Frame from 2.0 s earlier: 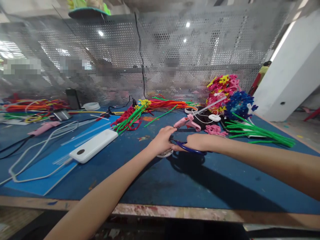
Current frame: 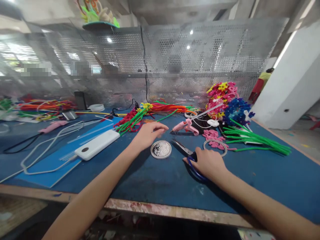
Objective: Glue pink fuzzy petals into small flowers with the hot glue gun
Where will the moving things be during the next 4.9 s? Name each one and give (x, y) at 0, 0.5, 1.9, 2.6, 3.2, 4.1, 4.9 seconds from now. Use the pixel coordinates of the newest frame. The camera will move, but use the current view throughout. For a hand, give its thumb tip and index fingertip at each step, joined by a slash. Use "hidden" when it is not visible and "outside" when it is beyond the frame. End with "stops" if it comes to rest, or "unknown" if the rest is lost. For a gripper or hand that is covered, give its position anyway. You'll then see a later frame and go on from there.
round dish of white beads: (161, 149) (161, 149) (163, 150) (163, 150) (163, 151) (164, 151) (167, 153)
left hand: (164, 133)/(168, 133) (126, 222)/(129, 231) (168, 160)/(171, 140) (163, 164)/(166, 134) (160, 162)/(162, 130) (161, 162)/(165, 132) (164, 164)/(169, 138)

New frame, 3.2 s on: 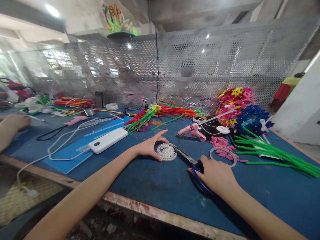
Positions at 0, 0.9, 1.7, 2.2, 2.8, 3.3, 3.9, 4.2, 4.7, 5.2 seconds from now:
blue-handled scissors: (197, 165) (198, 165) (198, 165) (199, 164) (192, 142) (150, 126) (143, 131) (139, 132) stops
round dish of white beads: (166, 152) (168, 153) (171, 155) (171, 154) (171, 155) (172, 158) (168, 166) (167, 159) stops
bunch of green stems with yellow flowers: (143, 119) (143, 119) (143, 119) (143, 119) (143, 119) (143, 119) (143, 119) (140, 122) (142, 122) (153, 101)
bundle of red ribbons: (137, 120) (137, 120) (137, 120) (137, 120) (137, 120) (137, 120) (137, 120) (137, 120) (137, 120) (146, 116)
left hand: (162, 162)/(168, 131) (163, 163)/(170, 133) (166, 165)/(174, 139) (172, 158)/(172, 143) (175, 152)/(173, 147) (175, 157)/(177, 148) (175, 174)/(183, 156) (174, 175)/(183, 154) (167, 160)/(174, 141) (168, 154)/(171, 137)
right hand: (192, 166)/(203, 166) (194, 166)/(206, 166) (194, 166)/(206, 166) (195, 166)/(205, 166) (187, 144)/(198, 145) (157, 124)/(162, 121) unknown

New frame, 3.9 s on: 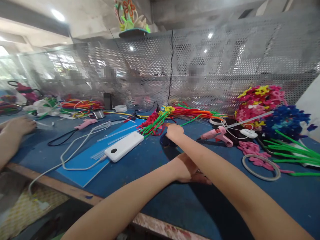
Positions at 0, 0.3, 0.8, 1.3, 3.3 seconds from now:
round dish of white beads: (201, 175) (198, 166) stops
bunch of green stems with yellow flowers: (158, 121) (155, 124) (156, 124) (167, 101) (160, 112)
bundle of red ribbons: (151, 122) (151, 122) (151, 122) (161, 117) (162, 123)
left hand: (213, 185)/(218, 163) (213, 187)/(217, 161) (197, 167)/(201, 145) (196, 160)/(196, 140) (193, 156)/(195, 146)

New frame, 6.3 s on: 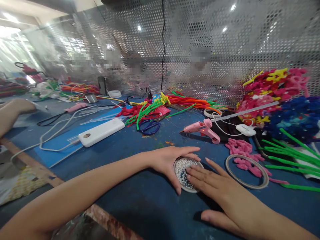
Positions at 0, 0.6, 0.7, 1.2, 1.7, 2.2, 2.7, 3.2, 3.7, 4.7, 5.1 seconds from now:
round dish of white beads: (189, 174) (190, 175) (190, 175) (190, 174) (190, 176) (189, 175) (190, 175) (189, 175) (190, 174) (165, 156) (158, 146)
left hand: (182, 201)/(203, 150) (167, 191)/(159, 164) (171, 188)/(161, 164) (172, 173)/(167, 169) (170, 165)/(166, 164) (192, 167)/(190, 164) (171, 160)/(162, 159) (163, 170)/(158, 167) (187, 172)/(181, 164) (164, 175)/(168, 141) (156, 161)/(163, 135)
right hand: (203, 223)/(186, 181) (207, 201)/(194, 178) (207, 199)/(194, 179) (206, 198)/(200, 188) (207, 185)/(201, 183) (207, 187)/(202, 185) (208, 188)/(202, 185) (206, 188)/(201, 185) (207, 188)/(202, 185) (208, 182)/(203, 179) (212, 185)/(206, 184)

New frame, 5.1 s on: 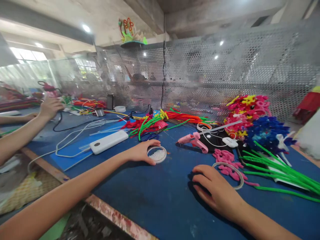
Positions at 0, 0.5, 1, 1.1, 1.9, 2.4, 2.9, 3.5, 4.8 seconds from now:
thin tape ring: (228, 175) (224, 172) (203, 188) (202, 188) (193, 176) (192, 176) (183, 153) (174, 155) (174, 155)
pile of pink fuzzy petals: (227, 163) (227, 163) (226, 156) (224, 156) (225, 157) (225, 157) (221, 154) (209, 173) (221, 192)
left hand: (155, 166)/(161, 145) (174, 173)/(180, 152) (212, 221)/(219, 169) (211, 223)/(218, 170) (200, 195)/(204, 166) (198, 195)/(203, 167) (189, 160)/(194, 144) (201, 194)/(204, 160) (219, 198)/(226, 195)
right hand: (197, 184)/(193, 184) (219, 182)/(220, 184) (220, 176)/(224, 153) (217, 173)/(224, 149) (251, 162)/(255, 168) (230, 108)/(231, 102) (221, 154)/(224, 143) (222, 157)/(218, 147) (188, 144)/(186, 141)

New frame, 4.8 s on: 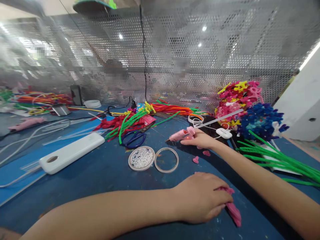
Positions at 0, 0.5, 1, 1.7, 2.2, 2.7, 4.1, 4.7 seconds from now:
pink hot glue gun: (185, 134) (237, 150) (244, 158) (242, 159) (239, 157) stops
pile of pink fuzzy petals: (226, 199) (230, 203) (208, 186) stops
single green pipe cleaner: (166, 119) (166, 119) (166, 119) (167, 112) (169, 116) hidden (176, 69) (190, 105)
left hand: (227, 210)/(233, 202) (227, 209)/(233, 202) (161, 129)/(162, 130) (170, 99)/(171, 99) (170, 111)/(172, 110) (176, 113)/(174, 109) (172, 74)/(172, 74) (185, 108)/(185, 105)
right hand: (182, 143)/(180, 139) (223, 158)/(216, 152) (239, 166)/(233, 163) (236, 165)/(227, 166) (236, 164)/(228, 164) (235, 161)/(231, 162) (235, 164)/(226, 161) (235, 161)/(228, 161)

